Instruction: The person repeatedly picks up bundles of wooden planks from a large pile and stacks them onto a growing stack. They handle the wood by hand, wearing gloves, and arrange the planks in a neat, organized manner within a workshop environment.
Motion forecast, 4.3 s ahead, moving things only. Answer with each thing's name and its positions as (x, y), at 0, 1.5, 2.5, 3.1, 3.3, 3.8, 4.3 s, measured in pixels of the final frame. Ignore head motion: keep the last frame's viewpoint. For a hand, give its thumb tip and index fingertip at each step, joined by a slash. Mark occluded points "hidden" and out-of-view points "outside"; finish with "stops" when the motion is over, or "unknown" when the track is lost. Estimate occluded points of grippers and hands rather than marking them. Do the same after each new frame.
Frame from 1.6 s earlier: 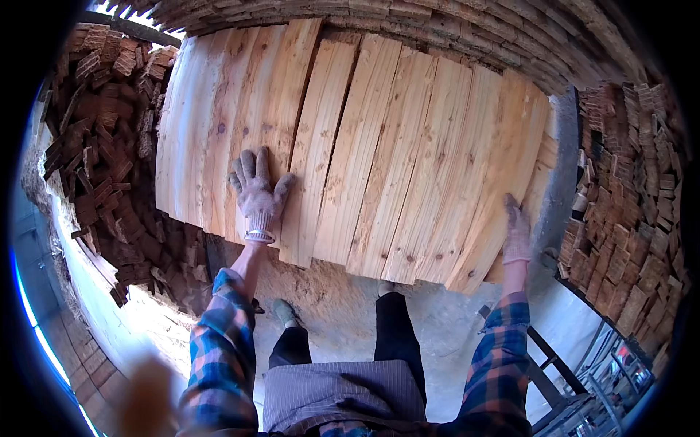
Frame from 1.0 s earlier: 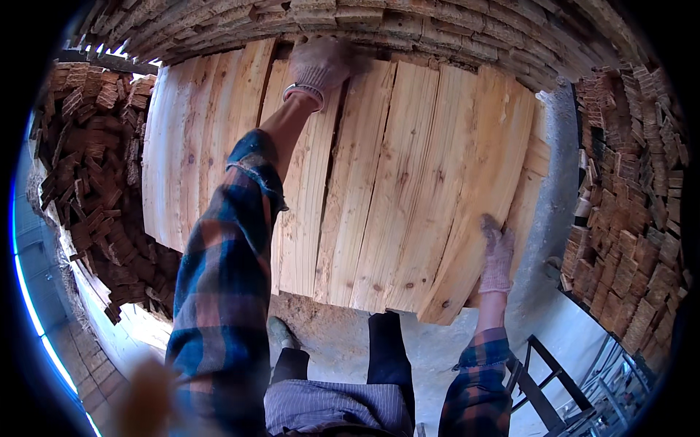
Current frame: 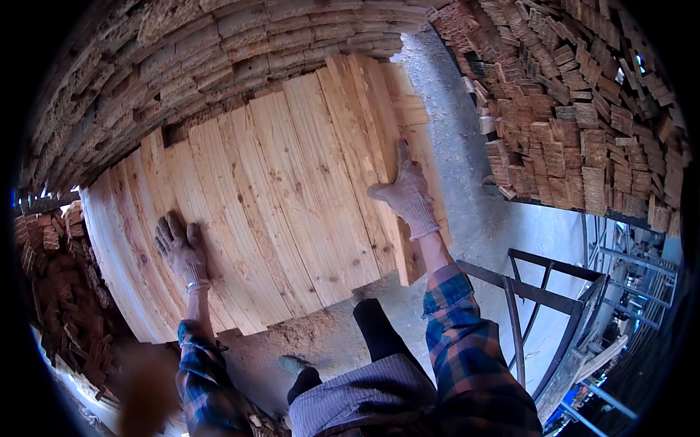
long pale wooden plank: (385, 164) hidden (430, 145) (430, 145) (430, 145) (430, 145) hidden
wooden plank with a dark knot near one end: hidden hidden (254, 399) (265, 322) (276, 338) (279, 305) (213, 340)
smooth tan wooden plank: hidden hidden (245, 391) (242, 297) (227, 298) (224, 262) (134, 224)
left hand: (191, 227)/(168, 214) (200, 412)/(197, 404) (237, 403)/(242, 377) (230, 330)/(236, 320) (231, 351)/(245, 341) (234, 305)/(240, 304) (170, 342)/(181, 337)
right hand: (376, 191)/(406, 142) (171, 392)/(138, 374) (300, 410)/(270, 376) (338, 314)/(303, 272) (320, 307)/(283, 268) (328, 281)/(292, 237) (184, 220)/(154, 189)

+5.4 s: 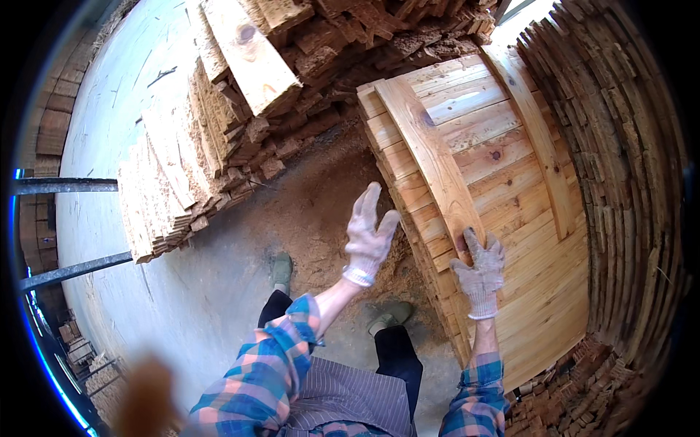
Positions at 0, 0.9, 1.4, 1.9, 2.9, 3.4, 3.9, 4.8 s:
wooden plank with a dark knot near one end: (435, 164) hidden hidden hidden hidden (388, 131) stops
bundle of sawdust-covered planks: hidden (153, 183) (157, 182) (157, 186) (201, 239) (308, 308) (317, 334) (497, 202)
left hand: (394, 215)/(369, 187) (179, 262)/(182, 265) (164, 238)/(178, 239) (169, 233)/(185, 234) (208, 282)/(225, 279) (299, 306)/(313, 315) (296, 336)/(300, 337) (483, 215)/(477, 162)
right hand: (451, 263)/(467, 230) (200, 215)/(210, 182) (187, 203)/(196, 184) (186, 184)/(194, 169) (235, 253)/(248, 253) (355, 301)/(348, 303) (349, 327)/(335, 327) (505, 262)/(516, 256)

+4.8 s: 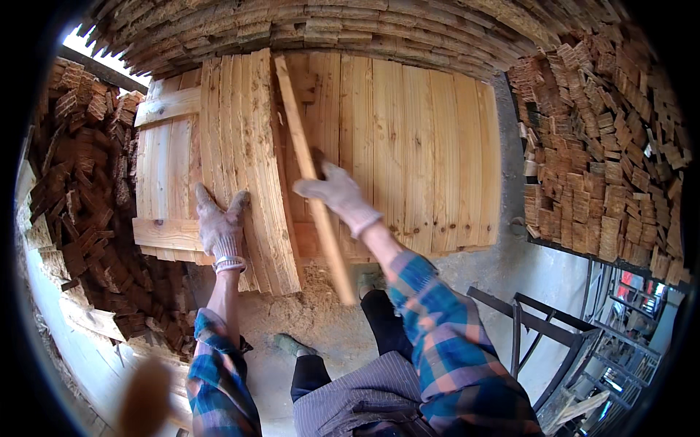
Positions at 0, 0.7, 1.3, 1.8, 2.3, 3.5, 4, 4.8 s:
bundle of sawdust-covered planks: (243, 169) (250, 167) (247, 181) (242, 169) (204, 175) (193, 175) (179, 174) (180, 167)
flat tan wooden plank: (312, 180) (407, 89) stops
flat tan wooden plank: hidden hidden (415, 214) (413, 234) (381, 232) stops
left hand: (243, 194)/(196, 184) (243, 205)/(194, 193) (211, 195)/(182, 192) (218, 198)/(182, 198) (220, 191)/(208, 191) (167, 183)/(142, 163) (184, 197)/(156, 160) (145, 171)/(142, 164)
right hand: (297, 187)/(321, 156) (363, 141)/(358, 112) (433, 239)/(429, 188) (415, 250)/(402, 213) (255, 195)/(269, 158) (322, 169)/(325, 164) (314, 171)/(320, 165) (256, 175)/(260, 166)

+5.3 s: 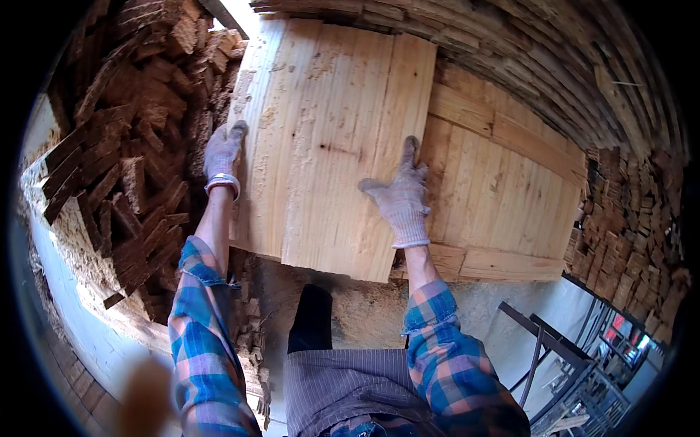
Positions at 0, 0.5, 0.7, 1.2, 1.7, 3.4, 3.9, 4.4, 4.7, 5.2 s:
bundle of sawdust-covered planks: (328, 147) (353, 146) (350, 145) (346, 153) (328, 184) hidden (408, 152) stops
bundle of rough sawdust-covered planks: hidden hidden hidden hidden hidden (214, 407) (249, 406) (330, 395) (361, 364) (376, 361)
left hand: (240, 122)/(235, 127) (233, 115)/(232, 127) (225, 121)/(225, 132) (237, 193)/(206, 193) (279, 227)/(261, 256) (244, 403)/(248, 393) (279, 407)/(284, 391) (349, 418)/(359, 404) (356, 374)/(372, 364) (371, 369)/(371, 363)
right hand: (368, 189)/(418, 144) (426, 186)/(446, 158) (422, 190)/(441, 162) (424, 175)/(449, 152) (408, 170)/(437, 140) (248, 365)/(234, 357) (279, 396)/(281, 380) (352, 386)/(353, 376) (392, 343)/(387, 340) (396, 336)/(391, 336)

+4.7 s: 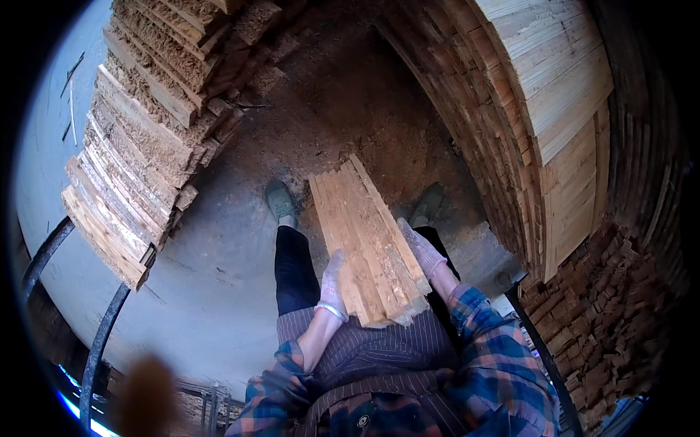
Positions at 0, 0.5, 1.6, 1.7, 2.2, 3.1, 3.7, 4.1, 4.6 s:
bundle of rough sawdust-covered planks: (366, 243) (359, 257) (559, 179) (560, 183) (554, 179) (562, 174) stops
left hand: (343, 256)/(361, 254) (354, 260)/(347, 256) (563, 142)/(566, 118) (563, 142)/(582, 124) (566, 220)/(585, 193) (559, 112)/(564, 81) (556, 107)/(562, 77) unknown
right hand: (404, 239)/(391, 234) (391, 237)/(379, 236) (575, 243)/(569, 238) (576, 242)/(570, 237) (576, 244)/(575, 237) (577, 232)/(577, 227) (575, 236)/(589, 240) (575, 226)/(588, 229) (576, 236)/(587, 234)

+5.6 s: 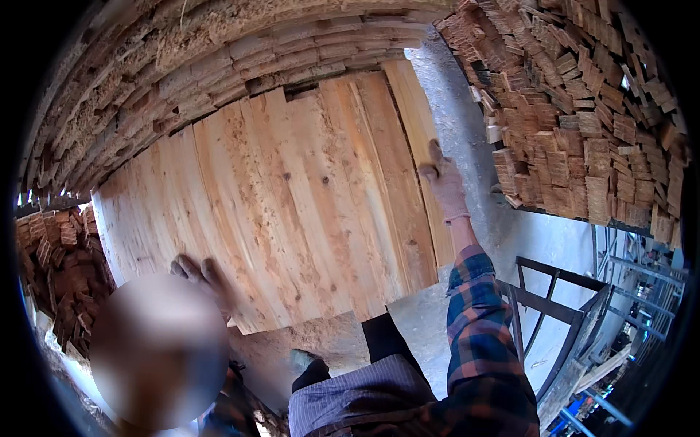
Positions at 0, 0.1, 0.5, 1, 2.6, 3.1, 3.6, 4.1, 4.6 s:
pale wooden plank with a central knot: hidden hidden hidden (136, 390) (280, 365) (235, 368) (173, 303) (179, 286) hidden
left hand: (204, 263)/(178, 258) (203, 264)/(177, 260) (207, 259)/(179, 258) (401, 285)/(382, 273) (273, 340)/(280, 329) (262, 351)/(266, 328) (281, 366)/(282, 358) (287, 407)/(294, 403) outside/(296, 432)
right hand: (425, 168)/(438, 139) (422, 167)/(429, 141) (444, 204)/(452, 186) (429, 266)/(418, 262) (339, 371)/(320, 340) (304, 373)/(271, 343) (213, 302)/(183, 291) (208, 284)/(178, 277) (267, 418)/(252, 410)

